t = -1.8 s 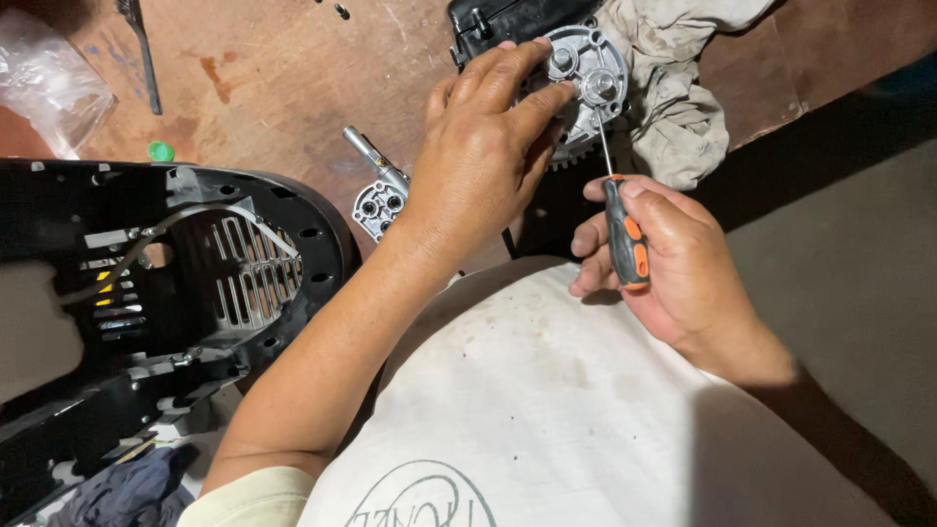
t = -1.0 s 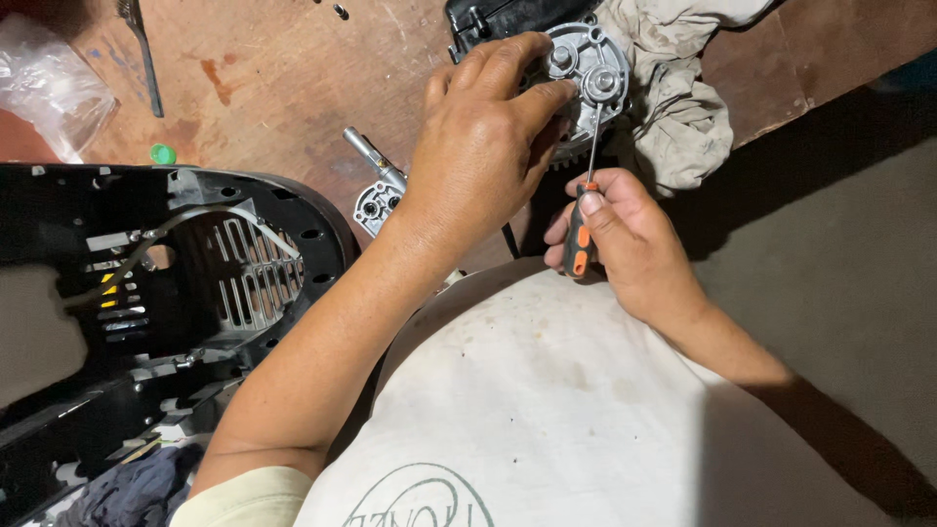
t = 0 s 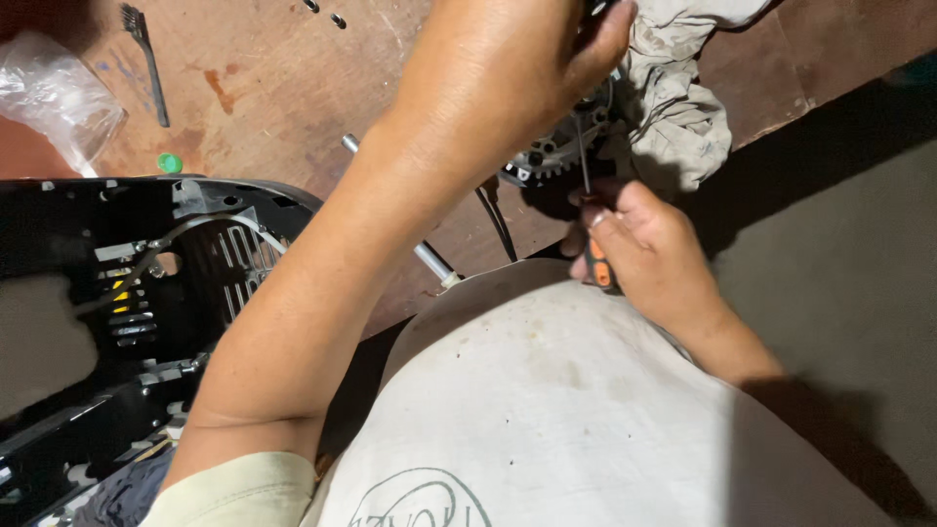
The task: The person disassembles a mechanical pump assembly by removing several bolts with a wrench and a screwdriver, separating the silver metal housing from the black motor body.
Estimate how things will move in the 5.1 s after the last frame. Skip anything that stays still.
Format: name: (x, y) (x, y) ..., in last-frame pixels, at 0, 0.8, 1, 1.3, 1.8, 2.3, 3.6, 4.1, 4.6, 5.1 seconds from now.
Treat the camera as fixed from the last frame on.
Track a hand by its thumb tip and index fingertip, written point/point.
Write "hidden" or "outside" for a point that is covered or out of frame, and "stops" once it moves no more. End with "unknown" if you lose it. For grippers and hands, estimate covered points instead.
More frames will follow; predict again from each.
orange and black screwdriver: (593, 227) (581, 239) (585, 241) (622, 129) (663, 89) (639, 78) (619, 97) (694, 40) (719, 25) (751, 4)
dark seal ring: hidden (523, 99) (511, 110) (520, 116) (555, 153) (537, 117) (581, 104) hidden hidden hidden
thin brass washer: hidden hidden (512, 109) (520, 114) (615, 115) (593, 98) hidden hidden hidden hidden
left hand: outside/(553, 32) (515, 88)/(536, 100) (503, 113)/(536, 84) (529, 118)/(547, 92) (559, 156)/(580, 137) (537, 129)/(548, 90) (574, 118)/(563, 88) (594, 105)/(591, 96) (598, 98)/(580, 119) (559, 122)/(557, 118)
right hand: (593, 210)/(593, 225) (586, 204)/(572, 219) (591, 206)/(574, 217) (591, 158)/(591, 141) (625, 107)/(632, 118) (600, 108)/(605, 73) (588, 115)/(583, 85) (659, 72)/(655, 27) (679, 60)/(668, 20) (708, 38)/(690, 9)

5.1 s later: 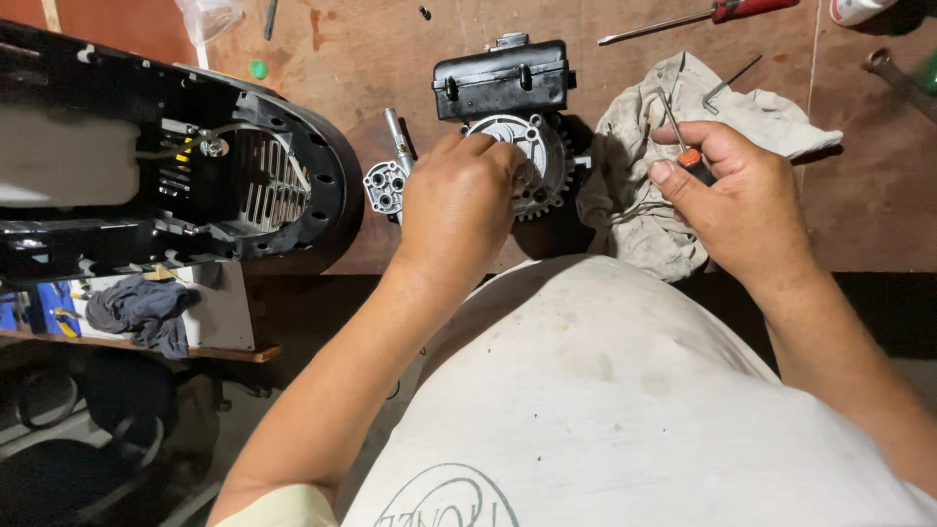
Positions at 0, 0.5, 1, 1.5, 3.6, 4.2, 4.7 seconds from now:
orange and black screwdriver: (688, 155) (829, 137) (893, 136) stops
silver pump head with two pipes: (389, 181) (389, 181) (389, 181) (389, 181) (393, 176) (378, 118) (512, 137)
left hand: (512, 175)/(509, 172) (534, 185)/(535, 163) (549, 252)/(544, 225) (640, 213)/(623, 166) (426, 219)/(430, 219) (369, 179)/(358, 139) (431, 169)/(454, 143)
right hand: (660, 164)/(660, 134) (819, 152)/(824, 123) (751, 147)/(767, 106) (649, 174)/(652, 140) unknown

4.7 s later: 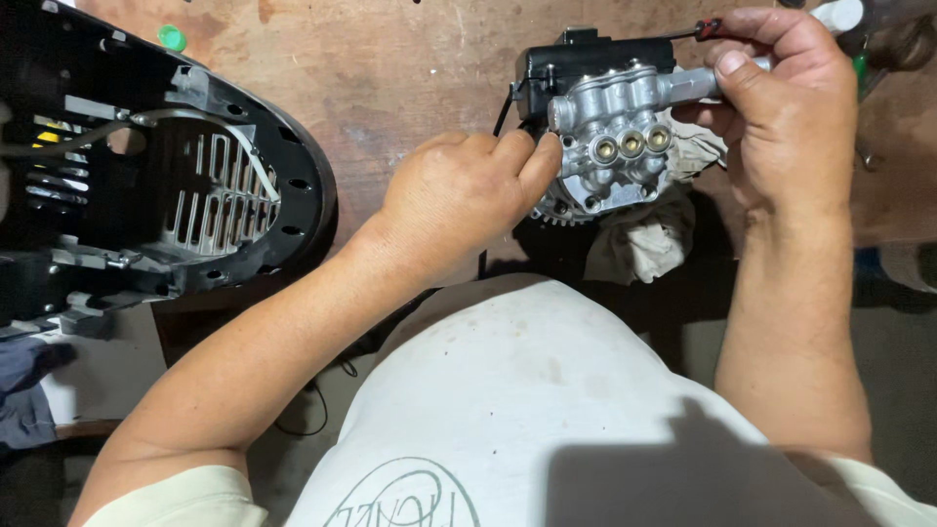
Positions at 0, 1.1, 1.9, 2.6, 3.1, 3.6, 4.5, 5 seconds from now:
silver pump head with two pipes: (615, 135) (608, 135) (623, 141) (619, 137) (608, 138) (598, 158) (605, 152) (609, 148)
left hand: (495, 172)/(538, 141) (587, 216)/(622, 48) (566, 208)/(616, 48) (552, 214)/(621, 47) (553, 212)/(609, 48) (575, 214)/(596, 62) (517, 211)/(473, 95) (456, 154)/(447, 79)
right hand: (709, 51)/(725, 27) (741, 67)/(727, 49) (724, 88)/(717, 73) (731, 98)/(724, 81) (713, 89)/(706, 79) (589, 70)/(595, 24) unknown

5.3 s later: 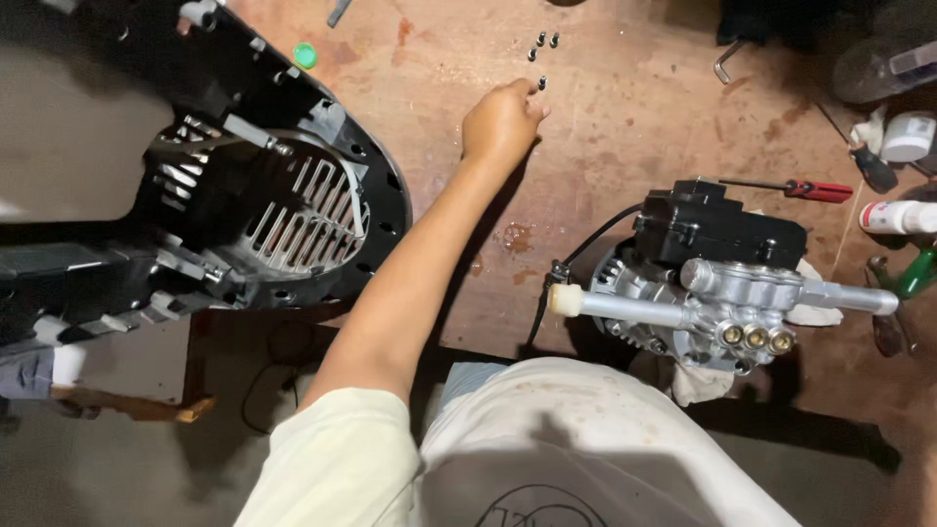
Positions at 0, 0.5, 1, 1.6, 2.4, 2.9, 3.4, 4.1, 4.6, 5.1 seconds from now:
green-handled driver: (918, 271) (918, 271) (918, 271) (918, 271) (918, 271) (918, 271) outside outside outside (917, 330)
small dark bolt: (542, 83) (558, 81) (819, 418) (837, 311) (772, 309) hidden hidden hidden hidden hidden
left hand: (544, 109)/(536, 91) (555, 85)/(551, 81) (822, 420)/(802, 397) (833, 385)/(785, 281) (724, 386)/(707, 335) (711, 418)/(685, 358) (928, 490)/(906, 418) (879, 328)/(890, 319) (800, 299)/(822, 309) (796, 310)/(795, 314)

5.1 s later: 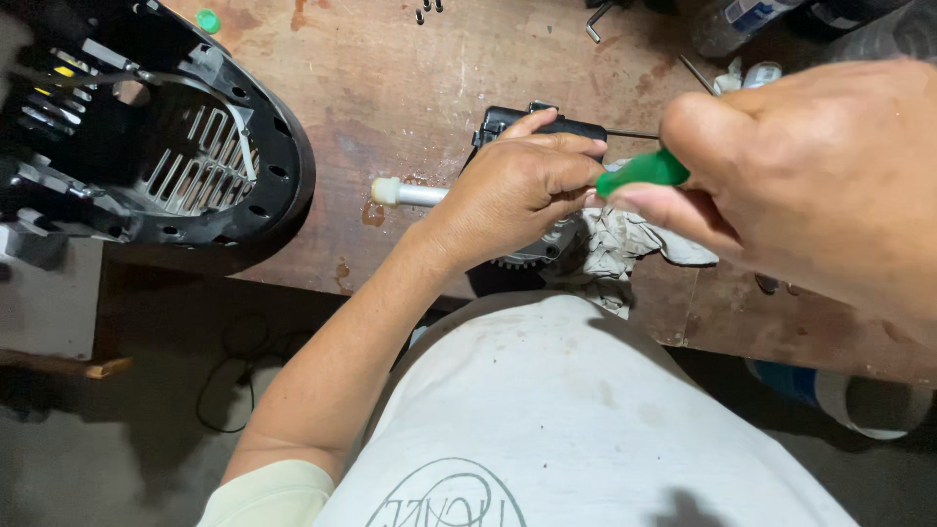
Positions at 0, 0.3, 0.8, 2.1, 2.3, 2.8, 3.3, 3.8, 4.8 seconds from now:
green-handled driver: (638, 174) (616, 180) (624, 173) (608, 172) (620, 159) (633, 134) (633, 152) hidden hidden
left hand: (589, 196)/(589, 200) (591, 190)/(593, 196) (578, 191)/(573, 200) (578, 192)/(607, 186) (569, 193)/(585, 194) (567, 185)/(598, 188) (577, 184)/(583, 203) (576, 193)/(579, 187) (575, 204)/(591, 182)
right hand: (624, 184)/(748, 173) (660, 182)/(697, 159) (674, 227)/(681, 167) (655, 172)/(654, 164) (604, 198)/(636, 143) (606, 174)/(592, 136) (567, 204)/(524, 170) (585, 105)/(554, 99) (666, 116)/(650, 110)

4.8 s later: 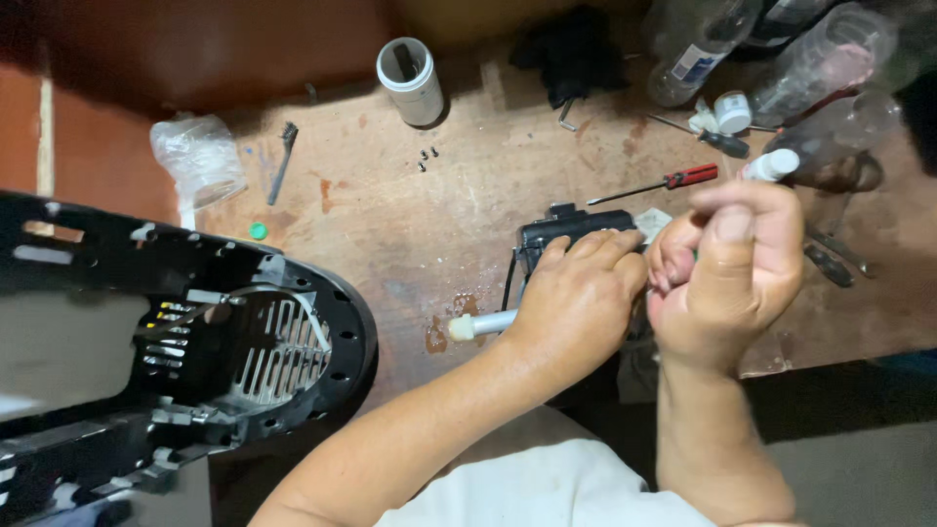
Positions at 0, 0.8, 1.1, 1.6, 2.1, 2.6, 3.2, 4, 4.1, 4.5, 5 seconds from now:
green-handled driver: hidden (746, 306) (704, 350) (638, 418) (647, 375) (632, 369) (675, 352) (639, 366) (635, 367) (621, 373) (620, 336)
small dark bolt: (422, 167) (422, 164) (457, 218) (576, 400) (610, 345) (595, 342) hidden hidden hidden hidden hidden
left hand: (641, 286)/(645, 262) (438, 161)/(418, 165) (431, 183)/(429, 184) (574, 397)/(566, 395) (576, 359)/(585, 336) (569, 359)/(573, 340) (602, 345)/(586, 338) (589, 340)/(581, 329) (589, 341)/(580, 330) (594, 340)/(586, 319) (598, 341)/(602, 327)
right hand: (710, 210)/(689, 204) (791, 330)/(811, 356) (811, 346)/(808, 336) (579, 411)/(582, 387) (620, 349)/(622, 336) (603, 346)/(613, 345) (695, 352)/(658, 337) (637, 353)/(603, 356) (636, 354)/(601, 357) (619, 413)/(572, 362) (625, 357)/(675, 300)

